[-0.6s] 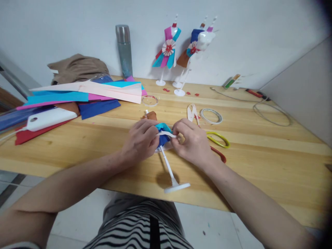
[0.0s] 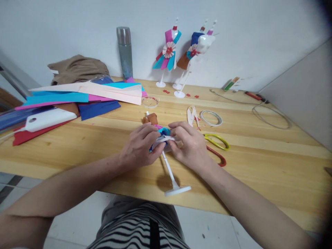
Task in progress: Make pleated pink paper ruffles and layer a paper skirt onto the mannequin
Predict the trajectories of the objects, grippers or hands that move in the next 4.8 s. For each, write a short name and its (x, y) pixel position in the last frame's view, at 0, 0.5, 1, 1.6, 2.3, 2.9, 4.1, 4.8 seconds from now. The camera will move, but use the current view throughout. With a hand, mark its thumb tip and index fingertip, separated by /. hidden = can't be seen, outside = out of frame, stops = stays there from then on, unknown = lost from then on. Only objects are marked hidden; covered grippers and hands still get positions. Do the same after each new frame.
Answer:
left hand: (163, 142)/(164, 141) (158, 140)/(159, 136) (155, 137)/(155, 142) (164, 139)/(162, 135) (167, 141)/(164, 136) (154, 143)/(157, 138) (165, 143)/(163, 136) (161, 140)/(162, 135)
right hand: (170, 138)/(168, 138) (175, 139)/(172, 141) (175, 139)/(168, 126) (170, 135)/(165, 133) (170, 137)/(166, 135) (173, 142)/(171, 145) (172, 138)/(166, 138) (173, 141)/(166, 138)

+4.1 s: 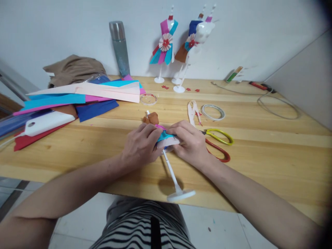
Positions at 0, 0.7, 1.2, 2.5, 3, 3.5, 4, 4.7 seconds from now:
mini mannequin with brown bodice and layered paper skirt: (164, 139) (165, 139) (165, 140) (164, 144) (163, 144) (162, 145) (157, 150) (152, 137)
left hand: (164, 141)/(163, 134) (160, 138)/(161, 133) (162, 142)/(163, 134) (163, 139)/(162, 138) (160, 137)/(160, 138) (157, 136)/(158, 139) (149, 131)/(154, 144) (153, 123)/(150, 139)
right hand: (171, 136)/(165, 136) (173, 138)/(166, 135) (171, 141)/(166, 136) (169, 135)/(172, 143) (169, 136)/(173, 144) (190, 130)/(182, 129) (189, 174)/(194, 176) (148, 167)/(155, 175)

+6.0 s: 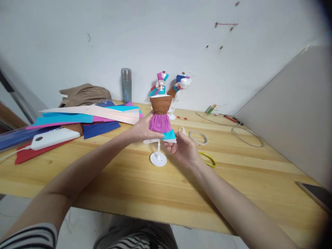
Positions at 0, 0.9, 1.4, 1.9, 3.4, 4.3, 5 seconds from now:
mini mannequin with brown bodice and layered paper skirt: (160, 128) (161, 127) (163, 129) (161, 125) (163, 133) stops
left hand: (165, 137)/(163, 115) (164, 136)/(165, 119) (165, 136)/(165, 118) (164, 132)/(164, 117) (170, 125)/(167, 122) (170, 125)/(167, 127) (168, 122)/(164, 125)
right hand: (176, 133)/(172, 136) (172, 133)/(170, 126) (181, 126)/(172, 129) (169, 138)/(169, 136) (171, 136)/(174, 144) (170, 139)/(175, 143) (166, 140)/(173, 144)

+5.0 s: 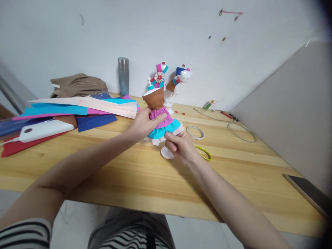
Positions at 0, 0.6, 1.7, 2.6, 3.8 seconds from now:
mini mannequin with brown bodice and layered paper skirt: (162, 124) (162, 126) (162, 125) (157, 120) (161, 125)
left hand: (167, 115)/(162, 118) (167, 116)/(162, 119) (166, 116)/(161, 119) (161, 110)/(157, 114) unknown
right hand: (165, 133)/(171, 137) (160, 136)/(167, 138) (156, 139)/(163, 138) (153, 145)/(156, 154) (162, 114)/(163, 104)

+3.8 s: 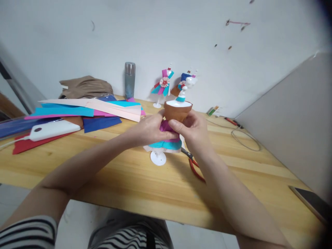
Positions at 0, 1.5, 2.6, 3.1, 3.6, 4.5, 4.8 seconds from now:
mini mannequin with brown bodice and layered paper skirt: (168, 131) (180, 128) (178, 128) (180, 130) (182, 131) (183, 129) (184, 129)
right hand: (169, 121)/(170, 111) (189, 117)/(187, 111) (188, 123)/(182, 110) (175, 146)/(177, 146) (180, 149)/(176, 149) (176, 145)/(178, 143) (174, 144)/(175, 142)

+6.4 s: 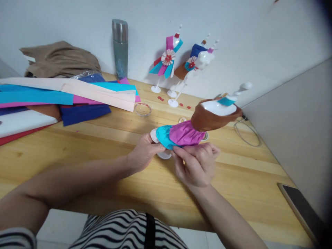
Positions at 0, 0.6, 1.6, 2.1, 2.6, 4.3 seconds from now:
mini mannequin with brown bodice and layered paper skirt: (185, 134) (186, 134) (186, 135) (184, 137) (180, 137) (157, 141)
left hand: (175, 145)/(173, 139) (168, 139)/(172, 138) (162, 131)/(171, 137) (167, 132)/(172, 135) unknown
right hand: (174, 148)/(172, 150) (169, 148)/(169, 149) (214, 144)/(209, 145) (198, 131)/(198, 120) (190, 129)/(200, 106) (166, 124)/(152, 126)

